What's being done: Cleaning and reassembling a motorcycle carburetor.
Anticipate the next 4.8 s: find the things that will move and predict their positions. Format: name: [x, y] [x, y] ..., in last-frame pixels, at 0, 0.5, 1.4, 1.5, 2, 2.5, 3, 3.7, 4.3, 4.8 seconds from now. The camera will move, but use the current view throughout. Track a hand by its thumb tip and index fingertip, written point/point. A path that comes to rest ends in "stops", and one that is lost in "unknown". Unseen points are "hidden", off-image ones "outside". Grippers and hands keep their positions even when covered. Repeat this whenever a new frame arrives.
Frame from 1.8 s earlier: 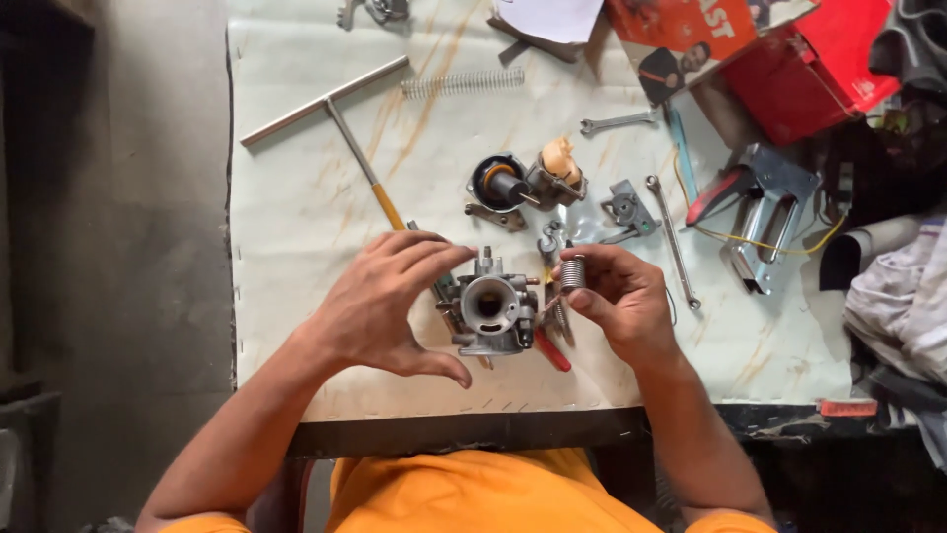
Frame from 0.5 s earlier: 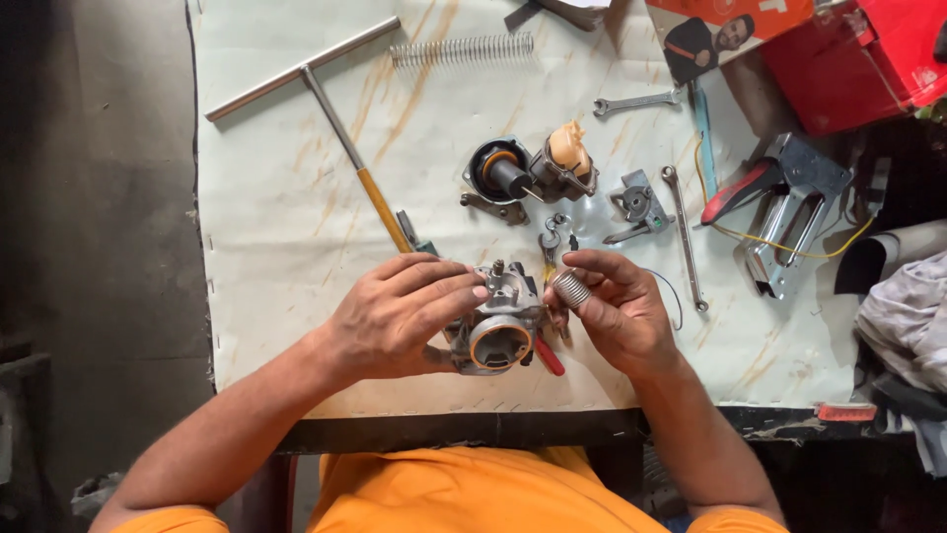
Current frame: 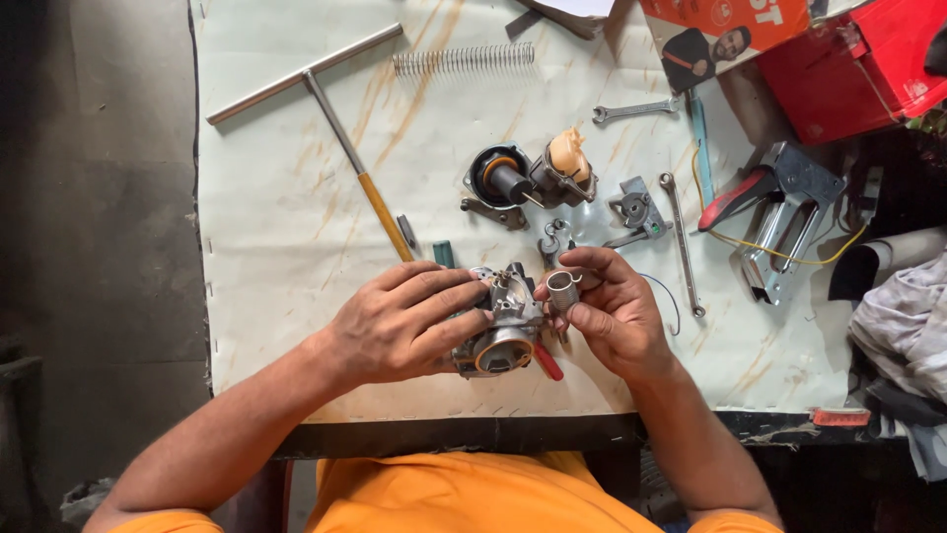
silver carburetor body: [499, 324] [497, 327] [501, 324] [501, 325] [515, 342] [508, 339] [505, 333] [486, 343] [492, 323] [524, 338]
short metal coil spring: [562, 290] [572, 286] [556, 293] [553, 300] [588, 316] [587, 324] [580, 320] [609, 273] [593, 250] [593, 259]
left hand: [473, 350]/[483, 311] [473, 379]/[479, 303] [478, 383]/[483, 275] [478, 384]/[483, 282] [472, 350]/[487, 348] [469, 356]/[484, 363] [480, 367]/[472, 311] [475, 401]/[456, 284] [470, 375]/[454, 296] [484, 371]/[479, 309]
right hand: [577, 312]/[566, 260] [587, 306]/[572, 261] [567, 306]/[557, 272] [564, 312]/[556, 279] [600, 336]/[590, 295] [594, 343]/[588, 304] [588, 338]/[582, 300] [608, 293]/[623, 251] [580, 273]/[614, 238] [503, 395]/[566, 258]

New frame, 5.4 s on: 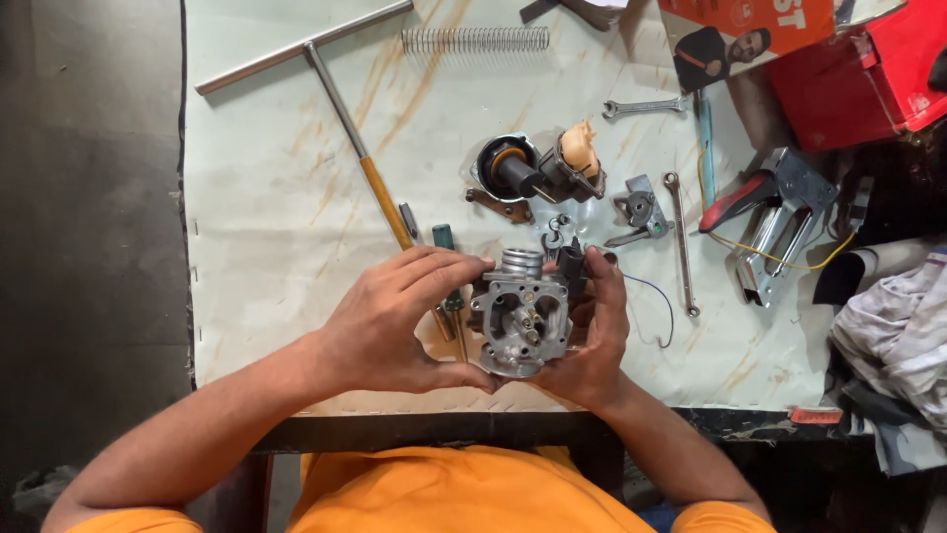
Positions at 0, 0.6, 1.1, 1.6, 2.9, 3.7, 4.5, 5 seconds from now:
silver carburetor body: [522, 317] [478, 311] [513, 339] stops
red-handled screwdriver: hidden [536, 331] [609, 330] [565, 339] [560, 337] stops
left hand: [491, 391]/[486, 264] [444, 364]/[463, 253] [497, 390]/[485, 300] [501, 388]/[486, 309] stops
right hand: [492, 379]/[592, 254] [538, 351]/[555, 323] [616, 340]/[620, 326] [578, 347]/[580, 329] [583, 352]/[575, 326] [583, 356]/[571, 325] stops

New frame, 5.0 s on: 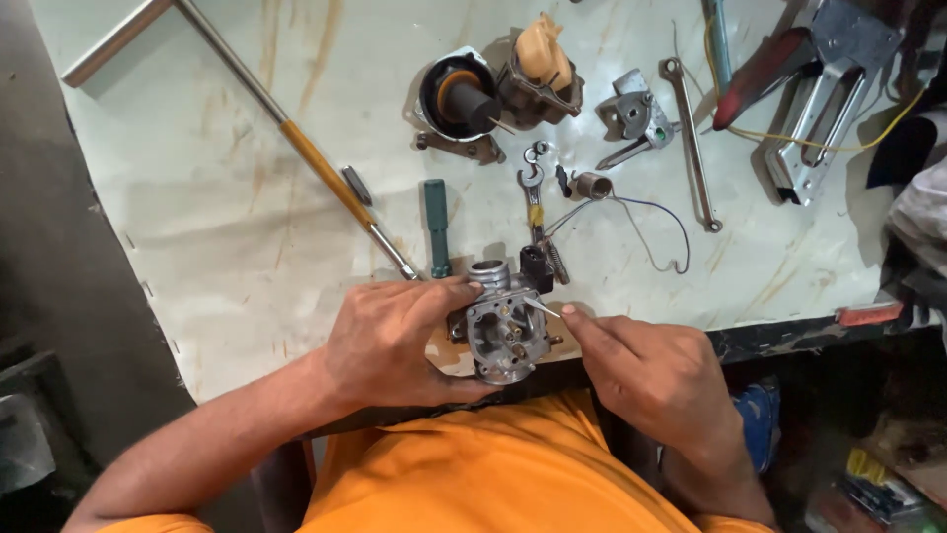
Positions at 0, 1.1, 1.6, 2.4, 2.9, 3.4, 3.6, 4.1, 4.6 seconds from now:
red-handled screwdriver: [553, 311] [571, 319] [564, 343] [571, 354] [568, 357] [570, 358] [568, 359] [562, 362] [553, 370]
right hand: [586, 336]/[566, 304] [604, 340]/[591, 309] [600, 344]/[579, 326] [610, 358]/[589, 344] [608, 366]/[589, 349] [610, 366]/[588, 349] [612, 369]/[590, 349] [605, 374]/[581, 354] [604, 384]/[569, 358]

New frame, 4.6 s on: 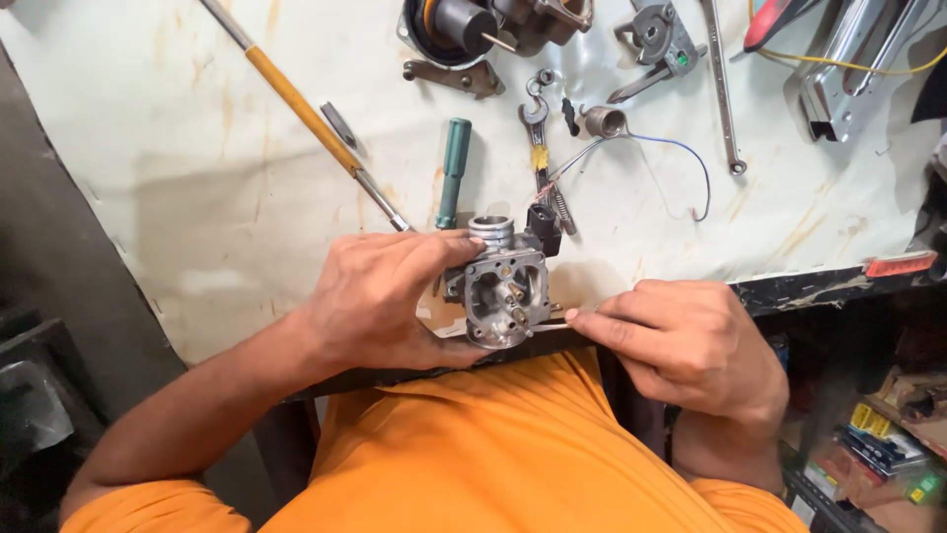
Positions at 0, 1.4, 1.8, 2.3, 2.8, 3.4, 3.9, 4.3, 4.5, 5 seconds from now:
silver carburetor body: [503, 289] [505, 290] [505, 283] [497, 271] [482, 270] [492, 273] stops
red-handled screwdriver: [558, 326] [548, 331] [568, 318] [702, 335] [653, 326] [622, 331] [622, 352] [623, 374] [626, 373] [620, 381]
left hand: [486, 341]/[470, 250] [491, 339]/[467, 252] [496, 339]/[467, 244] [502, 339]/[447, 236] [510, 333]/[423, 246] [527, 337]/[452, 246] [526, 344]/[449, 266] stops
right hand: [614, 339]/[575, 312] [603, 347]/[563, 319] [624, 334]/[591, 308] [663, 338]/[655, 302] [586, 315]/[597, 301] [565, 323]/[591, 326] [558, 333]/[586, 333] [553, 340]/[582, 342] [555, 342]/[586, 344] [547, 338]/[573, 341]

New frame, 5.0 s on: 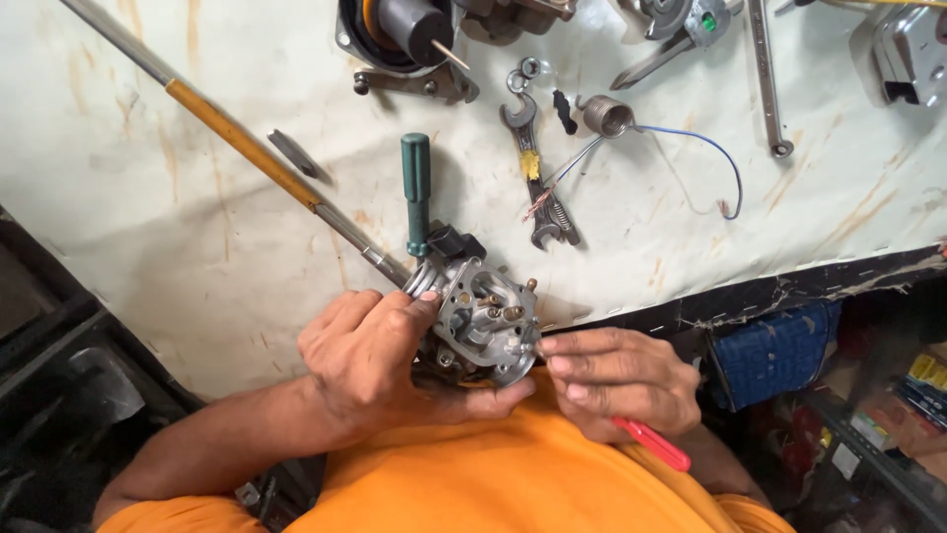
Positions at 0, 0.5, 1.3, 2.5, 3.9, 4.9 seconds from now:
silver carburetor body: [479, 317] [476, 318] [494, 360] [483, 378] [483, 380] [490, 376]
red-handled screwdriver: [627, 425] [621, 431] [700, 397] [582, 383] [658, 348] [669, 359]
left hand: [520, 378]/[426, 315] [515, 374]/[422, 314] [481, 437]/[444, 323] [468, 451]/[456, 331] [456, 441]/[458, 339] [462, 429]/[457, 335]
right hand: [549, 370]/[574, 380] [550, 379]/[575, 385] [604, 381]/[638, 360] [496, 354]/[548, 354] [572, 354]/[632, 328] [582, 364]/[638, 352]

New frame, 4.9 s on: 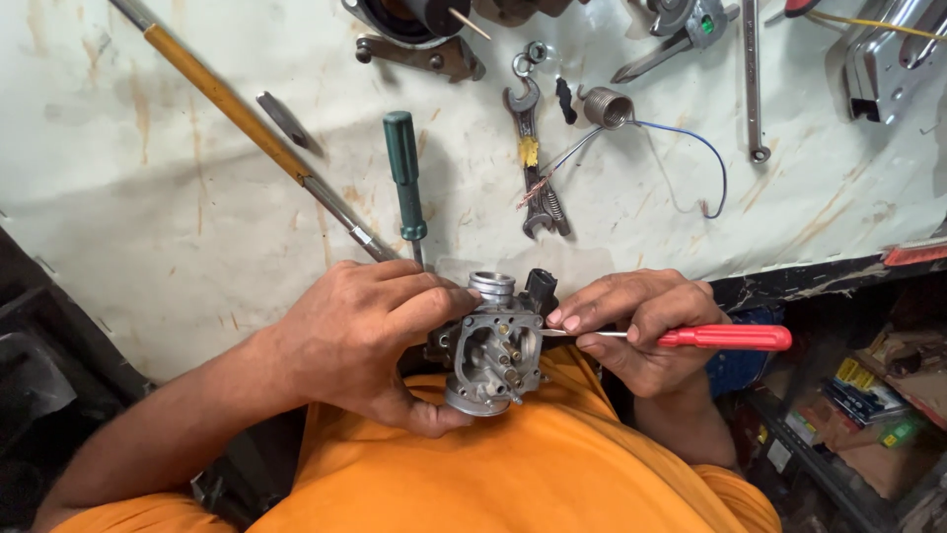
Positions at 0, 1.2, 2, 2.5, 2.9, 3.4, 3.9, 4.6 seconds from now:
red-handled screwdriver: [669, 336] [650, 299] [648, 293] [649, 296] [649, 292] [651, 286] [648, 282] [639, 296]
right hand: [583, 342]/[639, 330] [583, 334]/[622, 314] [585, 331]/[623, 307] [585, 333]/[622, 311] [586, 325]/[625, 308] [588, 318]/[629, 301] [588, 316]/[623, 297] [577, 335]/[618, 313]

